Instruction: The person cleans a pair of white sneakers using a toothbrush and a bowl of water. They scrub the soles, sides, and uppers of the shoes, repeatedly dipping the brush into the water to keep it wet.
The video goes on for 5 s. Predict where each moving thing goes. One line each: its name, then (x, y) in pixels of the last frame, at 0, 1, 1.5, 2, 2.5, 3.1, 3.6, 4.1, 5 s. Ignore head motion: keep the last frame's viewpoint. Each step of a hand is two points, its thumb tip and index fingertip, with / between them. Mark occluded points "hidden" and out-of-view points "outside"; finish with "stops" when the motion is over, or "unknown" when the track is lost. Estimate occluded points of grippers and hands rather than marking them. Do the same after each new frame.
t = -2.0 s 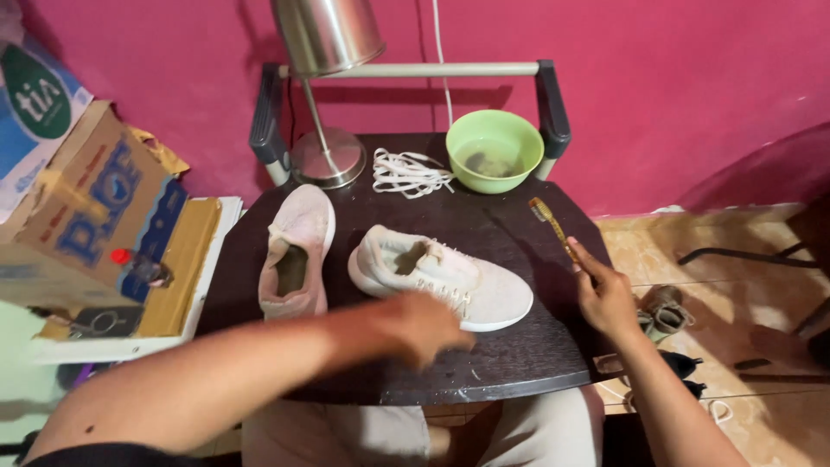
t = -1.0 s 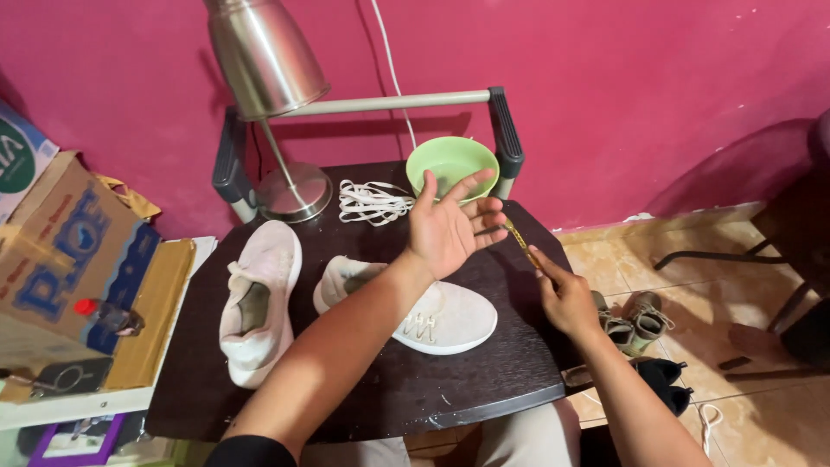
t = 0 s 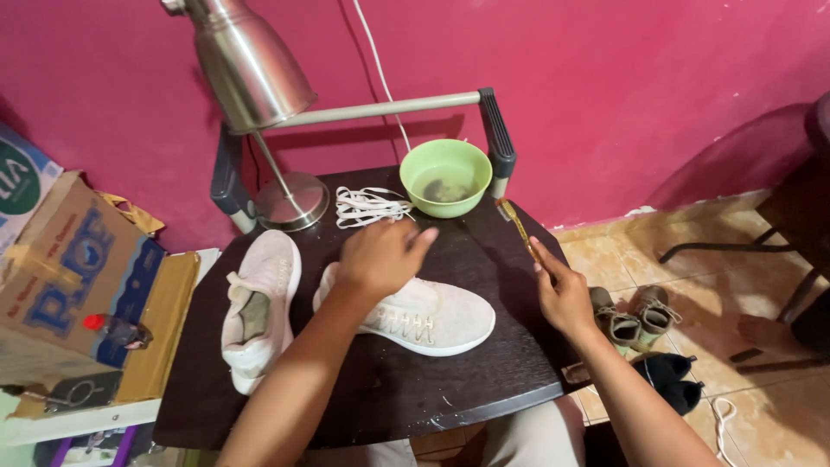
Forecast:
white knit sneaker: (409, 313) (404, 296) (408, 293) (416, 299) (369, 316) stops
yellow toothbrush: (524, 235) (435, 319) (431, 312) (552, 279) (512, 295) (453, 302) (436, 304) (469, 278) (446, 300)
left hand: (433, 235)/(413, 247) (382, 269)/(386, 262) (385, 276)/(395, 277) (396, 295)/(393, 298) (355, 286)/(376, 291) (391, 297)/(376, 271) (384, 286)/(379, 266) (384, 296)/(380, 271) (376, 279)/(381, 271)
right hand: (537, 269)/(528, 240) (454, 375)/(441, 331) (462, 357)/(450, 316) (548, 327)/(557, 291) (514, 336)/(522, 302) (472, 351)/(458, 314) (458, 353)/(441, 318) (486, 330)/(473, 297) (461, 356)/(446, 319)

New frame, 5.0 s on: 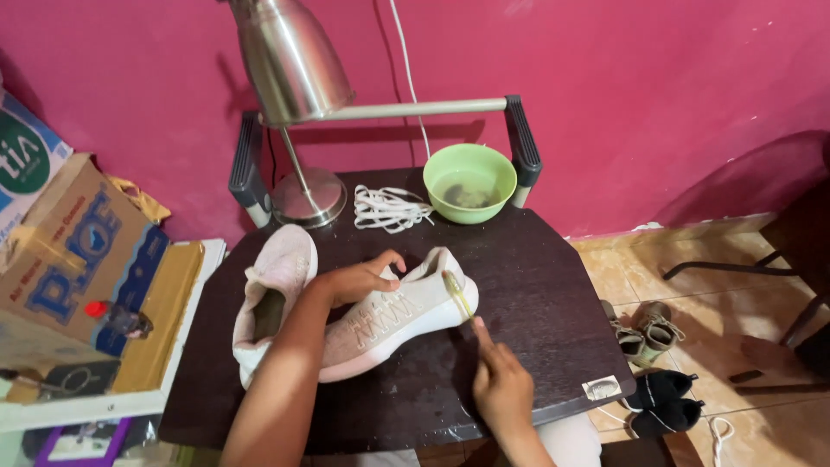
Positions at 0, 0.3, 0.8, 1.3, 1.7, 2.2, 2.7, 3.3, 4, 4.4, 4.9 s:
white knit sneaker: (392, 318) (392, 314) (391, 315) (394, 316) (395, 320) (396, 325) (395, 311) (394, 311) (388, 304) (385, 295) (384, 296)
yellow toothbrush: (466, 307) (444, 322) (461, 321) (480, 309) (475, 308) (446, 321) (424, 351) (375, 388) (456, 307) (429, 320) (489, 286)
left hand: (398, 282)/(402, 274) (399, 282)/(402, 275) (395, 284)/(401, 278) (398, 285)/(404, 280) (400, 285)/(403, 281) (401, 290)/(399, 285) (398, 276)/(392, 274) (400, 275)/(393, 275) (388, 264)/(385, 262) stops
right hand: (477, 365)/(466, 327) (468, 366)/(457, 328) (498, 363)/(487, 327) (487, 361)/(485, 325) (484, 354)/(486, 316) (469, 376)/(458, 336) (460, 401)/(435, 368) (428, 413)/(400, 385) (484, 357)/(468, 319) (471, 352)/(448, 321) (510, 338)/(498, 296)

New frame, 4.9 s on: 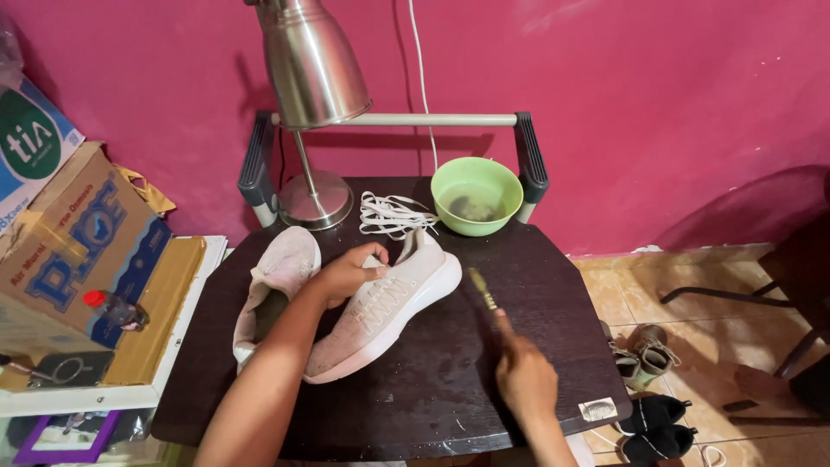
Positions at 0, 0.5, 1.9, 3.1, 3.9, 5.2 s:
white knit sneaker: (384, 305) (384, 305) (384, 299) (405, 340) (411, 333) (406, 332)
yellow toothbrush: (489, 301) (468, 310) (417, 343) (486, 285) (459, 319) (440, 321)
left hand: (385, 271)/(383, 266) (386, 270)/(385, 266) (384, 266)/(389, 261) (409, 309)/(418, 301) (405, 325)/(403, 307) (407, 326)/(402, 316)
right hand: (508, 354)/(497, 311) (491, 371)/(478, 328) (443, 402)/(426, 363) (501, 331)/(495, 296) (481, 364)/(470, 328) (463, 361)/(453, 331)

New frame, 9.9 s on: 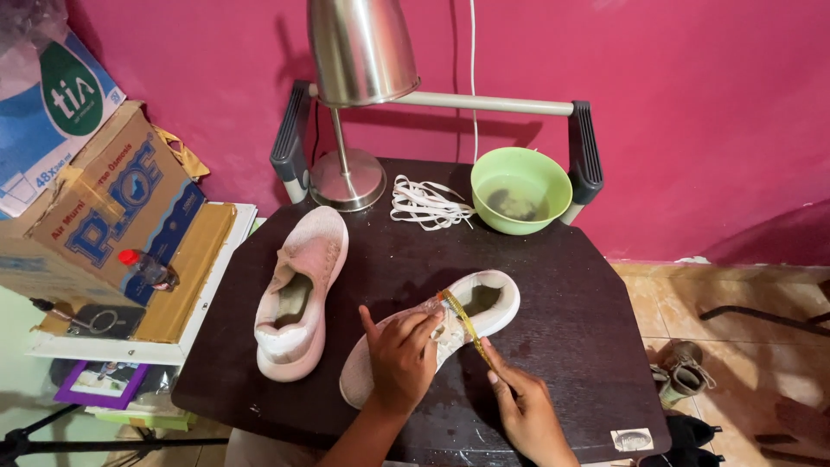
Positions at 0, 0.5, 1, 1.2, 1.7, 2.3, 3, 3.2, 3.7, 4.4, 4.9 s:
yellow toothbrush: (471, 330) (472, 329) (473, 329) (472, 331) (477, 330) (478, 329) (508, 323) (531, 324) (477, 343) (516, 330) (479, 334)
left hand: (425, 325)/(441, 316) (426, 324)/(440, 315) (425, 329)/(439, 316) (427, 329)/(443, 317) (431, 326)/(446, 315) (432, 327)/(446, 317) (429, 329)/(443, 315) (426, 324)/(432, 309) (420, 328)/(432, 313) (435, 293)/(428, 284) (437, 293)/(431, 284)
right hand: (489, 376)/(482, 343) (492, 374)/(484, 342) (498, 375)/(487, 342) (497, 378)/(484, 341) (499, 375)/(491, 341) (500, 374)/(492, 340) (521, 367)/(518, 331) (541, 377)/(539, 341) (495, 394)/(490, 356) (531, 388)/(523, 348) (502, 395)/(485, 353)

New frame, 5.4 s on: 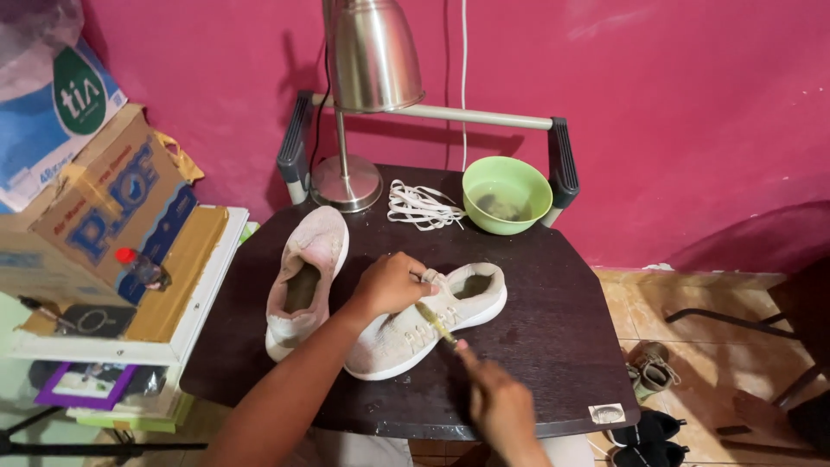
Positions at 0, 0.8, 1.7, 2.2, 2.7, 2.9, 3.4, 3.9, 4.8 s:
yellow toothbrush: (446, 336) (416, 386) (427, 370) (420, 359) (435, 357) (420, 386) (435, 409) (430, 414) (450, 362)
left hand: (437, 290)/(428, 292) (445, 300)/(455, 286) (448, 292)/(445, 278) (447, 291)/(444, 279) (443, 291)/(445, 281) (443, 294)/(445, 279) (437, 286)/(437, 272) (414, 273)/(413, 263) (410, 374)/(386, 325)
right hand: (471, 389)/(448, 352) (467, 435)/(433, 385) (466, 411)/(431, 370) (453, 376)/(439, 371) (457, 376)/(426, 361) (483, 409)/(461, 410) (482, 434)/(465, 434) (475, 445)/(454, 423) (500, 385)/(480, 358)

